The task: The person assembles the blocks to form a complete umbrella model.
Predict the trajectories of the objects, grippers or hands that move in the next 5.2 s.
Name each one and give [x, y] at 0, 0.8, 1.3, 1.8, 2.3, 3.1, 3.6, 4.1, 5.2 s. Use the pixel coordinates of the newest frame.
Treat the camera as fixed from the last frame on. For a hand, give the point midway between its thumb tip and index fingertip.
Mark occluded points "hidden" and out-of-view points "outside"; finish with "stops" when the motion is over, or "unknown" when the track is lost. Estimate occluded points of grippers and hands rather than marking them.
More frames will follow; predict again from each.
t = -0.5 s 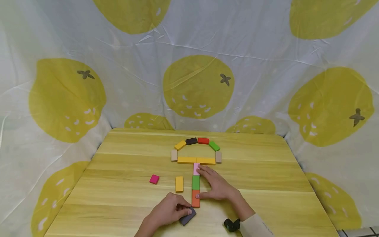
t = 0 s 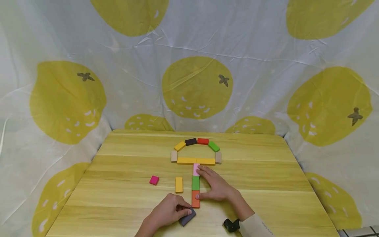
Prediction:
yellow rectangular block: [179, 184] [180, 184] [178, 187] [174, 193] [172, 198] [172, 207] stops
left hand: [189, 211] [179, 188] [176, 191] [173, 197] [171, 203] [171, 209] stops

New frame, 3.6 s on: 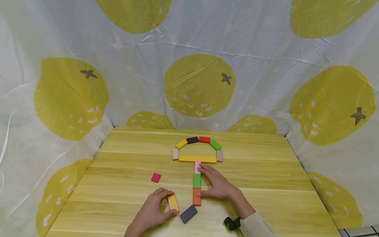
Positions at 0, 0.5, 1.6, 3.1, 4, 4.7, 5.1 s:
small magenta square block: [156, 177] [156, 177] [156, 177] [156, 177] [161, 179] [169, 180] [173, 187]
left hand: [173, 205] [173, 206] [174, 207] [153, 177] [156, 180] [165, 182] [170, 189]

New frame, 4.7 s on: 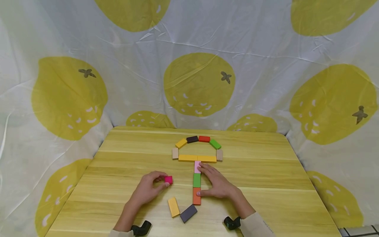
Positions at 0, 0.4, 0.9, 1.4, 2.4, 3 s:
small magenta square block: [168, 180] [173, 187] [172, 189] [172, 191] stops
left hand: [164, 181] [170, 188] stops

